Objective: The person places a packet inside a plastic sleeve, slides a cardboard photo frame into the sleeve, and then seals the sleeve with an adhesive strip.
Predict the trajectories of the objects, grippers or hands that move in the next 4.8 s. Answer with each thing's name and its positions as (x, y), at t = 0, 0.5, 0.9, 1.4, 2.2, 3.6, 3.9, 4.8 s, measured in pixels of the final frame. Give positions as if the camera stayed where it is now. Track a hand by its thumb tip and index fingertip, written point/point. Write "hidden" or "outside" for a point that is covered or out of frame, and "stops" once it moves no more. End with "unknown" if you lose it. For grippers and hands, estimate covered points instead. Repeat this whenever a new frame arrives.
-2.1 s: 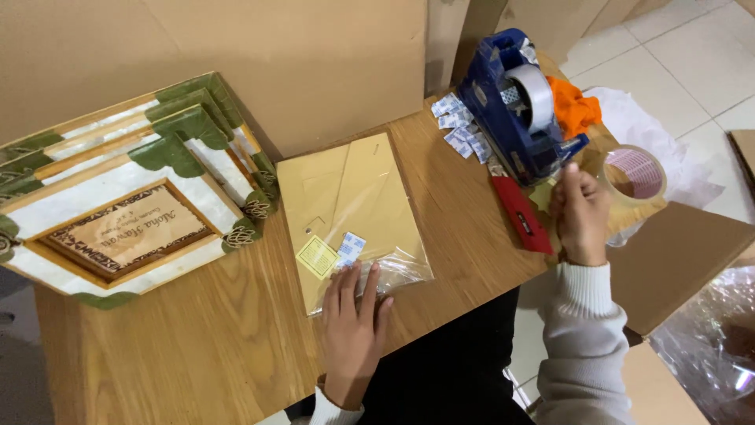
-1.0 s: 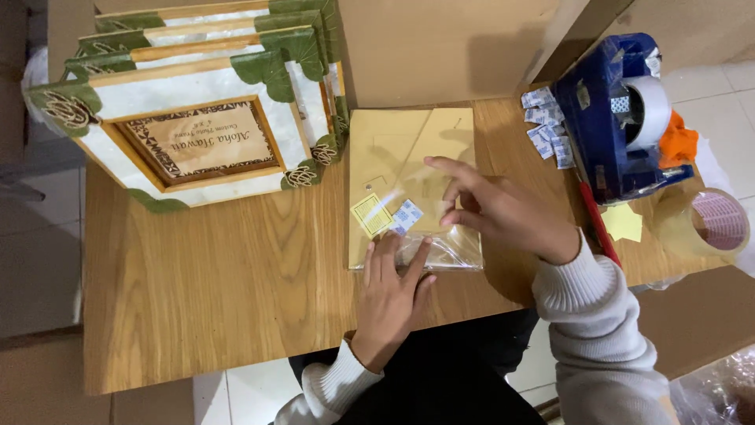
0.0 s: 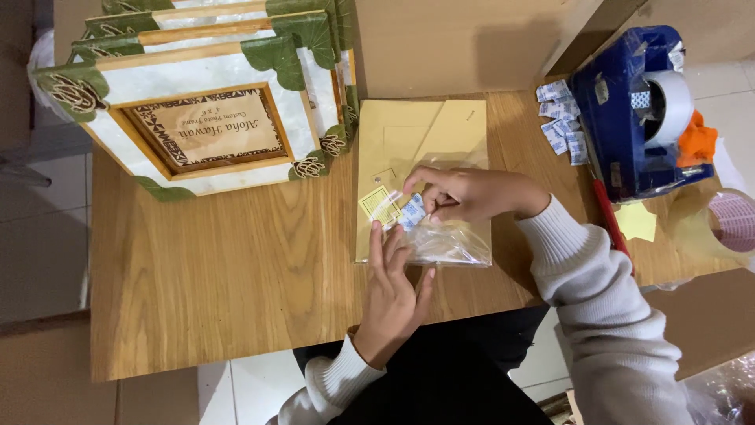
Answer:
photo frame wrapped in clear plastic: (423, 182) (422, 182) (422, 181) (423, 184) (414, 248) (119, 325) (109, 336) (90, 302)
stack of green and white photo frames: (206, 94) (206, 94) (206, 94) (206, 94) (206, 94) (217, 101) (239, 89) (253, 84)
green and white photo frame with cardboard back: (203, 130) (203, 130) (203, 130) (203, 130) (203, 130) (203, 145) (233, 131) (245, 125)
left hand: (431, 267)/(411, 252) (434, 266)/(423, 236) (430, 264)/(424, 234) (423, 275)/(421, 243) (413, 357)/(338, 332) (74, 417)/(79, 411) outside (65, 385)/(92, 397)
right hand: (433, 223)/(411, 198) (432, 224)/(419, 186) (462, 208)/(437, 185) (462, 245)/(445, 226) (477, 341)/(458, 290) (202, 114)/(217, 37) (233, 101)/(248, 18) (266, 97)/(232, 16)

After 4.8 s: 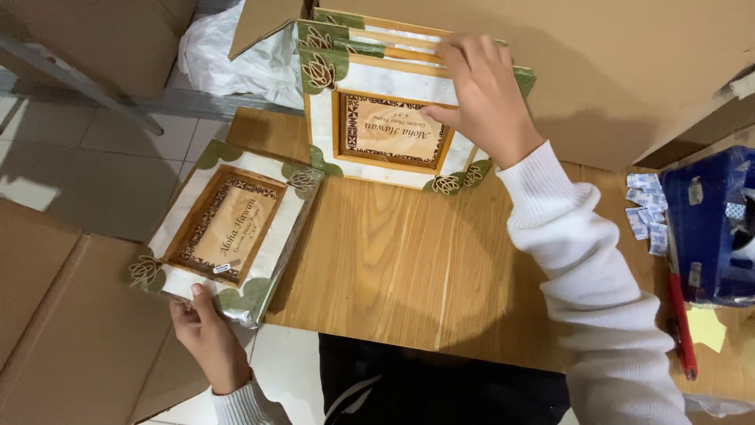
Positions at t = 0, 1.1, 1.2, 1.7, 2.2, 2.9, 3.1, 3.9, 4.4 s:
photo frame wrapped in clear plastic: (229, 229) (236, 209) (244, 196) (248, 194) (254, 185) (253, 187) (247, 185) (255, 181) (255, 182)
stack of green and white photo frames: (407, 103) (425, 102) (425, 101) (424, 105) (437, 110) (436, 109) (437, 108) (440, 107) (429, 105)
green and white photo frame with cardboard back: (393, 131) (415, 134) (415, 132) (414, 138) (426, 138) stops
left hand: (192, 287)/(203, 306) (220, 263)/(176, 259) (233, 249)/(182, 245) (237, 245)/(206, 220) (253, 231)/(229, 211) (292, 250)/(254, 211) (289, 243)/(251, 208) (220, 181)/(195, 155) (378, 138)/(332, 94)
right hand: (426, 115)/(438, 52) (447, 120)/(458, 42) (448, 118)/(452, 40) (439, 130)/(454, 55) (453, 126)/(451, 47) (444, 130)/(446, 38) (447, 127)/(446, 46) (433, 135)/(461, 46) (521, 148)/(551, 129)

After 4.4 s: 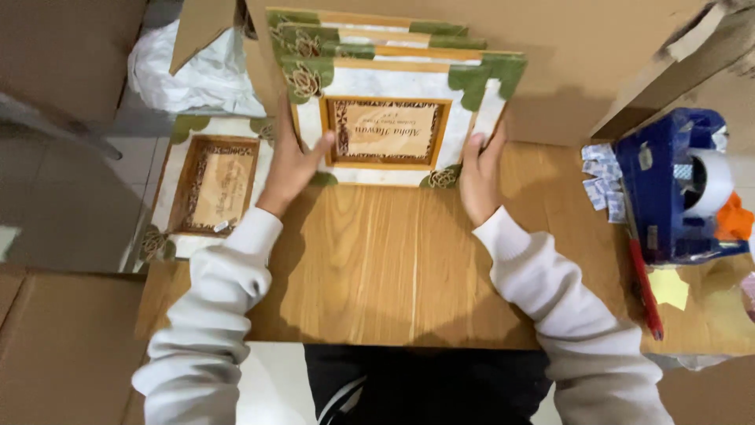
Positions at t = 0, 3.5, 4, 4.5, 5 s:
stack of green and white photo frames: (387, 97) (340, 89) stops
green and white photo frame with cardboard back: (387, 130) (351, 118) stops
clear plastic sleeve: hidden outside outside outside (508, 312)
right hand: (474, 128)/(500, 107) outside outside unknown

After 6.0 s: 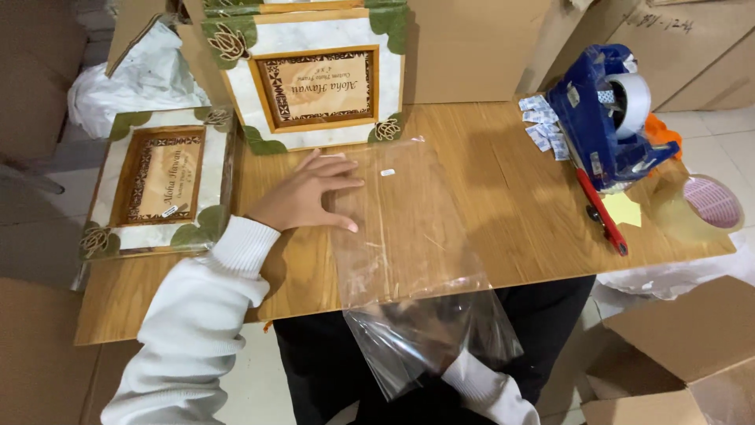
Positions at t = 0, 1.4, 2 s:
clear plastic sleeve: (413, 260) (472, 223) (474, 202)
left hand: (359, 233)/(363, 187) (431, 230)/(450, 201) (431, 220)/(447, 205)
right hand: (400, 355)/(395, 333) (490, 294)/(488, 293) (529, 218)/(515, 204)

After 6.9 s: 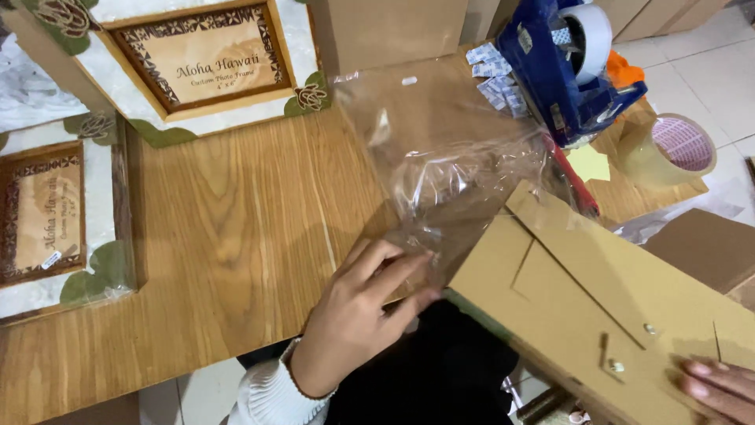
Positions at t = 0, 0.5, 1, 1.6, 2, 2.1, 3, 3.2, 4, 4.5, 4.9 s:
green and white photo frame with cardboard back: hidden hidden (585, 306) (569, 281) (557, 284) (541, 283) (580, 282) (595, 282) (596, 272) (545, 294) (551, 288)
clear plastic sleeve: (454, 159) (445, 159) (447, 163) (450, 151) (438, 155) (438, 154) (454, 142) (462, 139) (485, 143) (458, 149) (453, 156)
left hand: (439, 292)/(432, 253) (420, 280)/(409, 275) (408, 262)/(415, 255) (404, 248)/(399, 237) (432, 267)/(428, 254) (437, 264)/(431, 258) (434, 274)/(455, 247) (436, 287)/(460, 261) (397, 302)/(368, 224) (431, 243)/(436, 229) (451, 264)/(468, 262)

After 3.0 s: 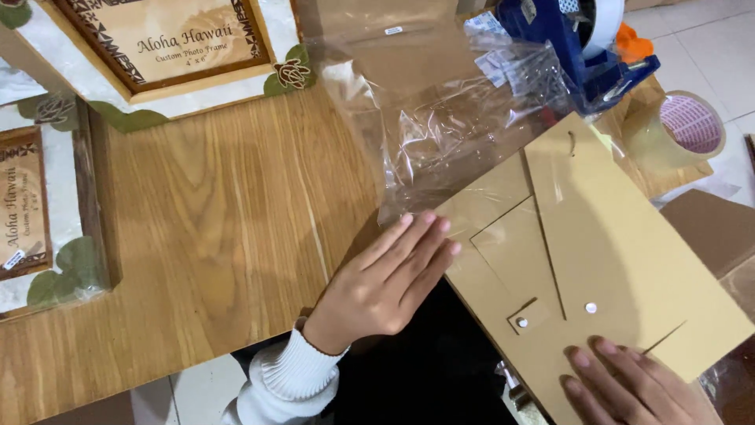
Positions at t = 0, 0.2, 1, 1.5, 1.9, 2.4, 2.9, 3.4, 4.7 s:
green and white photo frame with cardboard back: (584, 272) (599, 272) (599, 260) (546, 283) (552, 277) (571, 273) (552, 269) (540, 262) (434, 243)
clear plastic sleeve: (454, 124) (463, 121) (490, 126) (459, 132) (453, 140) (465, 125) (436, 109) (435, 108) (413, 68)
left hand: (432, 271)/(455, 242) (435, 286)/(460, 257) (392, 303)/(359, 216) (428, 235)/(433, 219) (449, 256)/(467, 253) (410, 240)/(406, 200) (412, 238)/(400, 195) (451, 259)/(415, 209) (362, 214)/(348, 186)
right hand: (580, 397)/(571, 377) (603, 399)/(591, 378) (597, 399)/(591, 376) (547, 382)/(539, 368) (560, 378)/(555, 359) (569, 368)/(564, 355) (549, 391)/(536, 361) (544, 384)/(525, 355) (498, 216)/(518, 154)

